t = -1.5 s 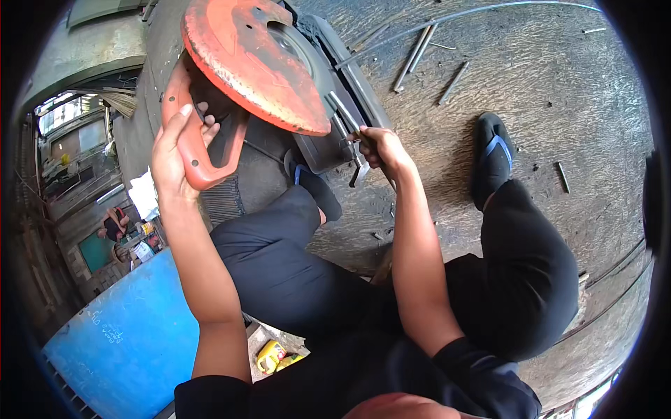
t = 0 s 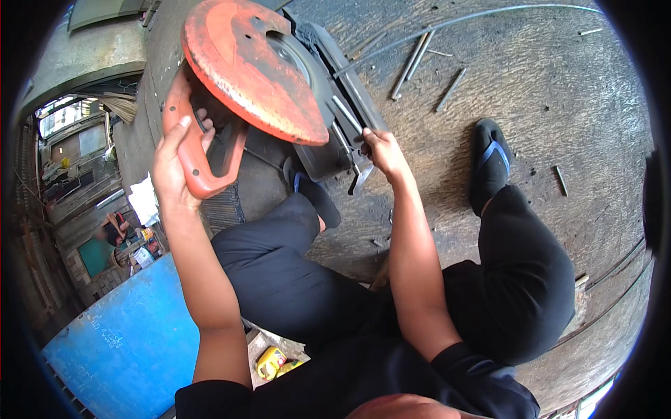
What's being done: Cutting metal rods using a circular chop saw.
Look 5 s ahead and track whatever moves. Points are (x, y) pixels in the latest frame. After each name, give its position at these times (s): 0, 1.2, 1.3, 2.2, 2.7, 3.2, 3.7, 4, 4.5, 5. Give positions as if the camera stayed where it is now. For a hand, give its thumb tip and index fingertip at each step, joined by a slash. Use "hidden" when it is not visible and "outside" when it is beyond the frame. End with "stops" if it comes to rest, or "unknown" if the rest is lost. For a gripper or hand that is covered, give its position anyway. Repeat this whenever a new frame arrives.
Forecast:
short metal rod: (372, 147) (364, 156) (364, 156) (365, 157) (364, 155) (398, 134) (419, 96) (417, 98) (411, 88) (406, 86)
right hand: (364, 128)/(358, 145) (351, 145)/(352, 151) (351, 144)/(353, 148) (361, 138)/(350, 153) (355, 140)/(352, 153) (372, 117)/(379, 117) (381, 91)/(389, 91) (380, 97)/(387, 96) (373, 90)/(382, 87) (368, 94)/(372, 90)

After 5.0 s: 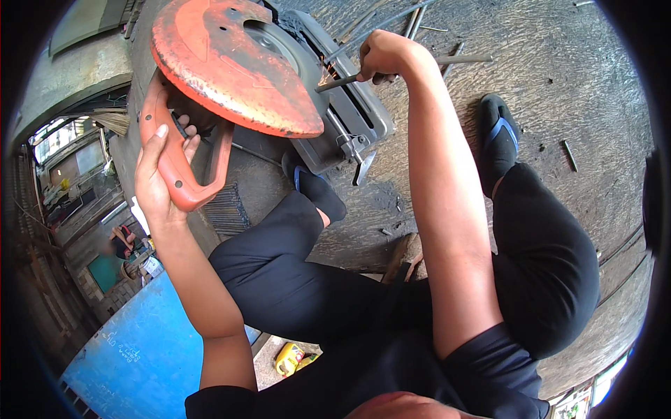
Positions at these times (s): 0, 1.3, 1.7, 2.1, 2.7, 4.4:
short metal rod: (404, 65) (392, 50) (367, 35) (387, 35) (374, 44) (361, 44)
right hand: (363, 77)/(367, 72) (358, 64)/(359, 58) (341, 54)/(354, 48) (358, 54)/(368, 51) (351, 62)/(361, 59) (349, 57)/(354, 53)

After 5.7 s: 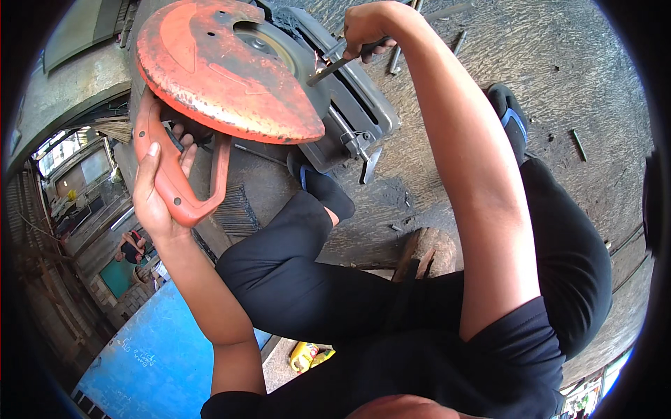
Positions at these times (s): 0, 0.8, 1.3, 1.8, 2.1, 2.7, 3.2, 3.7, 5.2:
orange chop saw: (244, 86) (241, 87) (168, 182) (152, 198) (152, 198) (152, 198) (152, 198) (215, 119) (256, 83)
short metal rod: (383, 42) (388, 47) (432, 75) (249, 353) (212, 337) (214, 279) (221, 260) (417, 130) (381, 141)
left hand: (153, 146)/(159, 124) (152, 145)/(158, 123) (156, 138)/(117, 139) (212, 367)/(204, 362) (181, 347)/(174, 336) (163, 266)/(156, 236) (168, 245)/(165, 219) (169, 118)/(182, 105) (163, 140)/(167, 124)
right hand: (355, 55)/(366, 57) (362, 66)/(367, 63) (406, 56)/(406, 63) (247, 349)/(247, 307) (207, 332)/(216, 309) (195, 270)/(202, 254) (205, 249)/(207, 232) (417, 99)/(399, 98) (356, 123)/(357, 130)

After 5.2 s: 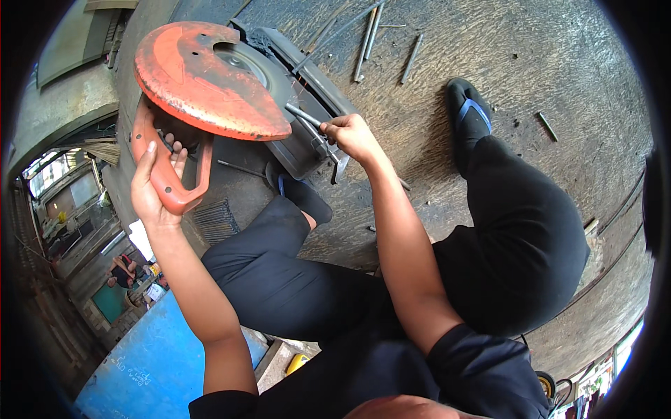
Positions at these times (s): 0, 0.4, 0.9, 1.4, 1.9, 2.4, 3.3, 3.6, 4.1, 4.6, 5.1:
orange chop saw: (231, 96) (231, 96) (230, 96) (234, 89) (223, 82) stops
short metal rod: (346, 142) (346, 145) (345, 143) (366, 114) (283, 219) (187, 262) (165, 300) (196, 294) (242, 253) (218, 214) (220, 211)
right hand: (322, 127)/(324, 135) (321, 128)/(324, 130) (321, 131)/(325, 128) (352, 85)/(358, 90) (283, 157)/(252, 157) (205, 232)/(179, 233) (177, 305)/(170, 299) (201, 298)/(197, 293) (244, 256)/(241, 252) (220, 218)/(217, 212) (220, 214)/(217, 209)

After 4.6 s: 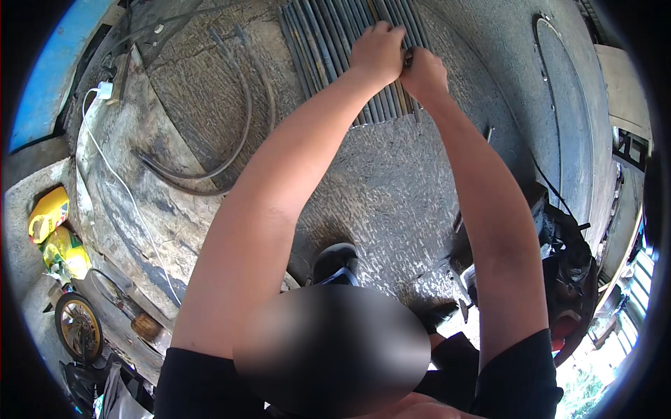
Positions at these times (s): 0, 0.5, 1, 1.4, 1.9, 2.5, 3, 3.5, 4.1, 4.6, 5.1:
orange chop saw: (561, 283) (561, 283) (561, 283) (561, 283) (561, 283) (561, 283) (561, 283) (556, 283) (538, 279) (536, 283) (540, 284)
left hand: (396, 54)/(400, 36) (382, 45)/(397, 37) (383, 44)/(394, 35) (396, 53)/(394, 36) (387, 49)/(397, 34) (395, 62)/(403, 40) (553, 230)/(579, 231) (548, 357)/(561, 346) (566, 342)/(570, 330) (569, 344)/(573, 331) (570, 346)/(575, 338)
right hand: (399, 65)/(406, 58) (399, 61)/(403, 50) (397, 58)/(401, 51) (400, 56)/(401, 47) (398, 60)/(400, 52) (402, 65)/(403, 54) (469, 246)/(460, 250) (439, 276)/(442, 268) (456, 291)/(458, 290) (451, 301)/(458, 299) (529, 290)/(526, 288)

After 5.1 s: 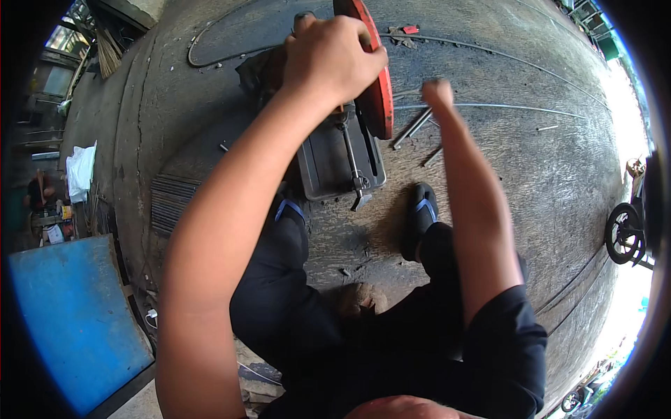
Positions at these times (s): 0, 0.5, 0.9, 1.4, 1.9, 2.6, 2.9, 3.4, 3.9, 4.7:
orange chop saw: (341, 105) (349, 63) (330, 80) (332, 89) (335, 95) (347, 94) (335, 98) (339, 99) (338, 100) (343, 88)
left hand: (377, 50)/(363, 43) outside outside outside outside outside outside outside outside outside
right hand: (423, 92)/(426, 93) (411, 137)/(414, 138) (363, 206)/(361, 208) (374, 217)/(362, 195) (377, 208)/(377, 202) (378, 218)/(379, 219) (372, 197)/(372, 200) (380, 207)/(385, 214) (375, 200)/(377, 204) (445, 102)/(441, 107)

